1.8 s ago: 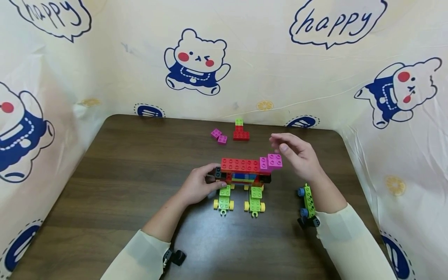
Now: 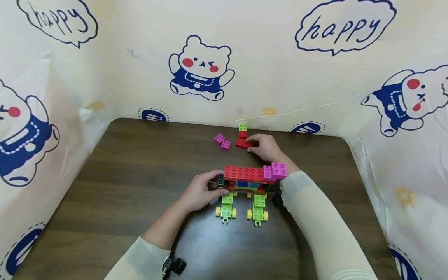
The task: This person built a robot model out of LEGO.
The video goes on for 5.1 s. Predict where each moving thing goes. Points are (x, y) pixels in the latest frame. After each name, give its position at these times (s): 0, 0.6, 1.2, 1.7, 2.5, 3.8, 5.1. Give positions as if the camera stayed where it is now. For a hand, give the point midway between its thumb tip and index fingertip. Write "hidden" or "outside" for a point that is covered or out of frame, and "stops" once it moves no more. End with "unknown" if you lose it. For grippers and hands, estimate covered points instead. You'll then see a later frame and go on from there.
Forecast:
long red brick: (244, 143) (251, 142) (254, 141) (258, 140) (252, 163) (250, 169) (251, 169)
right hand: (240, 145) (247, 143) (250, 141) (255, 142) (248, 165) (246, 174) (247, 171)

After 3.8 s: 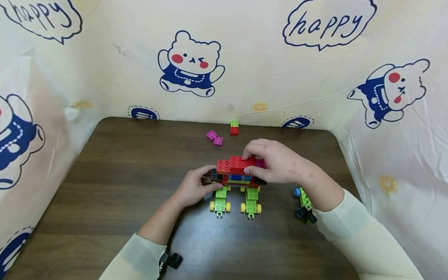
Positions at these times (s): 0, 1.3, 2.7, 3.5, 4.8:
small red square brick: (234, 131) (234, 131) (234, 131) (236, 136) (243, 139)
right hand: (238, 169) (239, 166) (234, 134) (230, 139) (236, 141)

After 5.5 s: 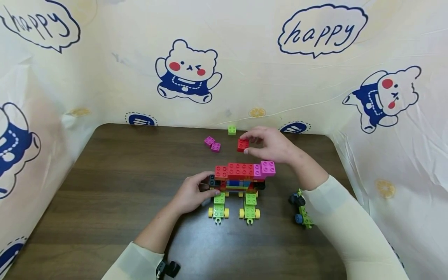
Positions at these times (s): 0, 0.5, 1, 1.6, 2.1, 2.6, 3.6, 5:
small red square brick: (243, 145) (245, 149) (243, 163) (242, 164) stops
lime green square brick: (232, 131) (232, 131) (232, 131) (232, 131) (232, 131) (232, 131) (232, 131) (233, 144)
right hand: (236, 147) (237, 151) (236, 165) (233, 167) (233, 169) (239, 158) (232, 138) (228, 146)

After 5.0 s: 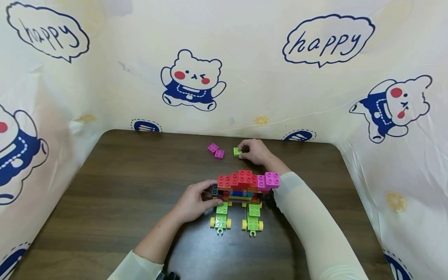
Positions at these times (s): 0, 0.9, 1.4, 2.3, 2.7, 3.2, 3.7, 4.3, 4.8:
lime green square brick: (237, 152) (246, 147) (249, 152) (247, 173) stops
right hand: (232, 153) (237, 148) (240, 152) (239, 174) (239, 176) (239, 177) (259, 174) (259, 191) (253, 195)

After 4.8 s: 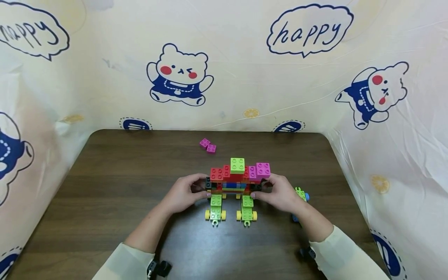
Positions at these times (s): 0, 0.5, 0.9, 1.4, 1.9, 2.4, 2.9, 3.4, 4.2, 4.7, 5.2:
magenta square brick: (205, 143) (205, 143) (205, 143) (206, 143) (203, 147) (200, 148) (200, 153) (202, 163) (214, 171) stops
left hand: (203, 187) (196, 169) (196, 152) (198, 143) (196, 146) (194, 148) (195, 154) (199, 165) (211, 174) (210, 174) (203, 172)

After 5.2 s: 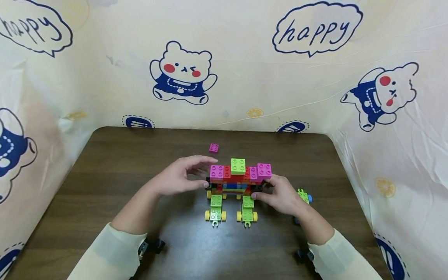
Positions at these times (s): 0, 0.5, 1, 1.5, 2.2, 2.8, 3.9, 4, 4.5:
magenta square brick: (214, 148) (214, 148) (214, 148) (214, 148) (210, 151) (202, 158) (209, 160) stops
left hand: (205, 172) (202, 159) (204, 149) (209, 148) (205, 151) (198, 158) (205, 162) stops

